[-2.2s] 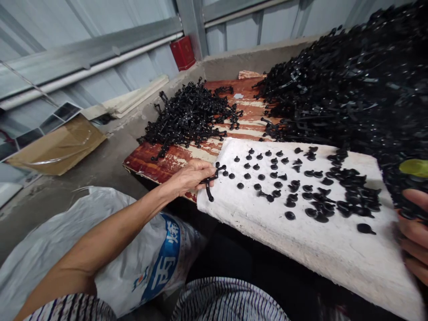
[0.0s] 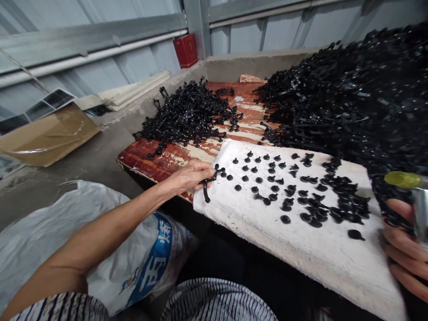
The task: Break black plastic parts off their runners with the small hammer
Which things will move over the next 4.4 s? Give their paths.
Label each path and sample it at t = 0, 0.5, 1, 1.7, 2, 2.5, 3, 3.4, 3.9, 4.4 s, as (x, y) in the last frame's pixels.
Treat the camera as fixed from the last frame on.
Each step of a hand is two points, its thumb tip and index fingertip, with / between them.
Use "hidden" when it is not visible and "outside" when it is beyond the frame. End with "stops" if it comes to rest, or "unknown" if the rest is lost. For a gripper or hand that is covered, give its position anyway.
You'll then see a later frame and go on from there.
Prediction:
small hammer with yellow and black tips: hidden hidden (270, 188) (250, 171) (256, 172) (239, 183) (247, 183) (273, 198) (274, 208) (273, 205)
black branched plastic strip: (209, 181) (208, 181) (209, 181) (207, 182) (206, 182) (213, 197) (215, 188) (219, 175) stops
left hand: (221, 173)/(212, 181) (219, 175)/(210, 180) (217, 174)/(207, 180) (212, 177)/(205, 180) (211, 176)/(204, 180) (220, 192)/(208, 201) (226, 185)/(219, 189) (223, 171)/(215, 174) (222, 171)/(211, 169) (224, 172)/(215, 170)

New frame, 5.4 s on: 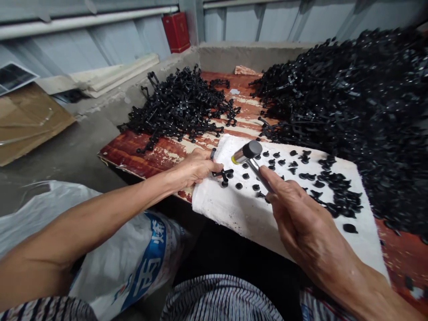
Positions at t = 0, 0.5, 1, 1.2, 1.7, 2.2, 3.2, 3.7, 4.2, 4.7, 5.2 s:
small hammer with yellow and black tips: (265, 182) (250, 178) (257, 176) (259, 175) (297, 223) (295, 226) (275, 195) (273, 191) (263, 190) (288, 223) (295, 227)
black branched plastic strip: (219, 172) (219, 173) (219, 172) (219, 173) (228, 203) (233, 203) (229, 202) (229, 200) (228, 199) (251, 232) (264, 214)
left hand: (222, 168)/(219, 168) (223, 168)/(219, 168) (223, 170)/(220, 170) (223, 169)/(220, 170) (236, 194)/(224, 204) (240, 191)/(230, 204) (239, 192)/(223, 202) (235, 190)/(224, 203) (234, 189)/(222, 202) (258, 220)/(243, 225) (263, 210)/(250, 221)

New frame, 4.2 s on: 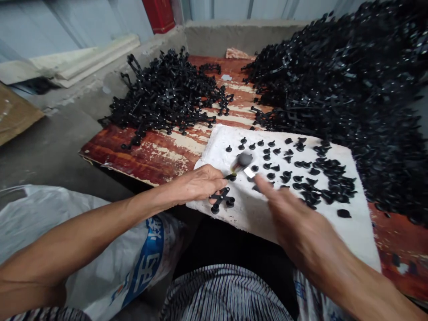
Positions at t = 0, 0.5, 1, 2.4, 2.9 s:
small hammer with yellow and black tips: (257, 183) (283, 215) (290, 219) (317, 213) (320, 189)
black branched plastic strip: (221, 193) (246, 227) (259, 208) (250, 193) (249, 192)
left hand: (227, 183)/(215, 198) (252, 214)/(238, 220) (258, 204)/(245, 216) (251, 185)/(233, 196) (251, 186)/(233, 196)
right hand: (280, 214)/(261, 175) (267, 213)/(266, 218) (275, 217)/(270, 219) (314, 214)/(295, 209) (314, 212)/(308, 170)

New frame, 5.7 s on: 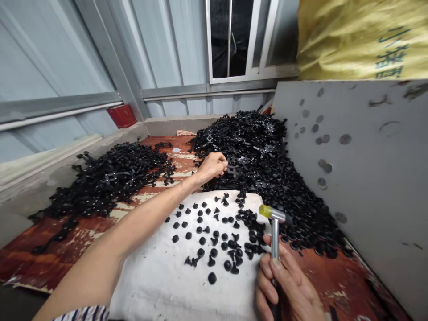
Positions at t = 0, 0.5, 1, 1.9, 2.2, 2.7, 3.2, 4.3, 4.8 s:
small hammer with yellow and black tips: (275, 254) (286, 271) (266, 315) (210, 311) (232, 302) (223, 306) (214, 315) (246, 304) (247, 300)
black branched plastic strip: (231, 169) (229, 161) (220, 277) (168, 307) (172, 285) (161, 273) (160, 275) (161, 290) (162, 286)
left hand: (225, 164)/(227, 166) (222, 155)/(223, 158) (195, 289)/(195, 282) (167, 302)/outside (180, 269)/(181, 282) (167, 258)/(164, 270) (166, 259)/(162, 274) (170, 266)/(162, 284) (170, 262)/(162, 280)
right hand: (268, 251)/(265, 237) (279, 258)/(274, 252) (241, 302)/(254, 293) (199, 318)/(201, 312) (220, 310)/(224, 292) outside/(217, 280) outside/(211, 293) (226, 295)/(236, 294) (229, 294)/(239, 294)

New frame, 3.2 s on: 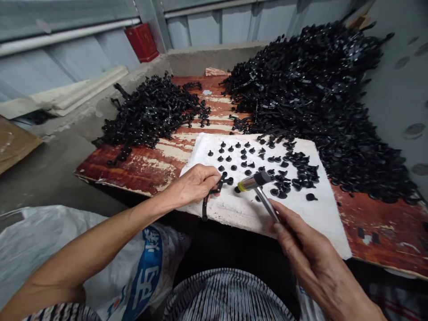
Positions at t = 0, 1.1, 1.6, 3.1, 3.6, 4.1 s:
small hammer with yellow and black tips: (273, 214) (308, 210) (307, 209) (267, 185) (257, 184) (260, 198)
black branched plastic strip: (215, 187) (219, 196) (218, 194) (216, 191) (216, 192) (236, 221)
left hand: (219, 177)/(217, 187) (223, 183)/(221, 192) (221, 181)/(219, 190) (220, 180)/(219, 189) (220, 181)/(219, 191) (237, 212)/(230, 226)
right hand: (281, 225)/(268, 202) (289, 202)/(290, 206) (291, 202)/(291, 207) (277, 206)/(256, 173) (275, 211)/(253, 178) (248, 202)/(250, 207)

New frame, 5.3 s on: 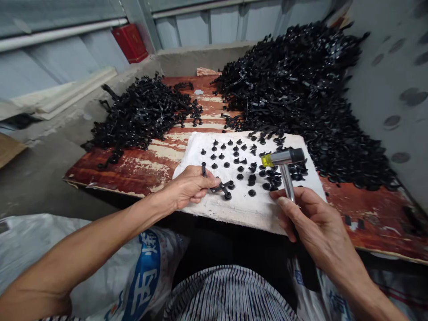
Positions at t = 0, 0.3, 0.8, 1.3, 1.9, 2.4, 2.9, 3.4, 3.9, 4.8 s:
small hammer with yellow and black tips: (290, 196) (291, 196) (292, 195) (292, 195) (292, 195) (290, 195) (290, 195) (289, 195) (290, 196) (271, 197)
right hand: (280, 196)/(275, 196) (278, 195)/(274, 194) (279, 195)/(275, 195) (280, 195)/(274, 195) (282, 197)/(275, 195) (278, 197)/(273, 196) (279, 197)/(274, 196) (280, 197)/(274, 196) (279, 197)/(274, 196) (281, 211)/(262, 182)

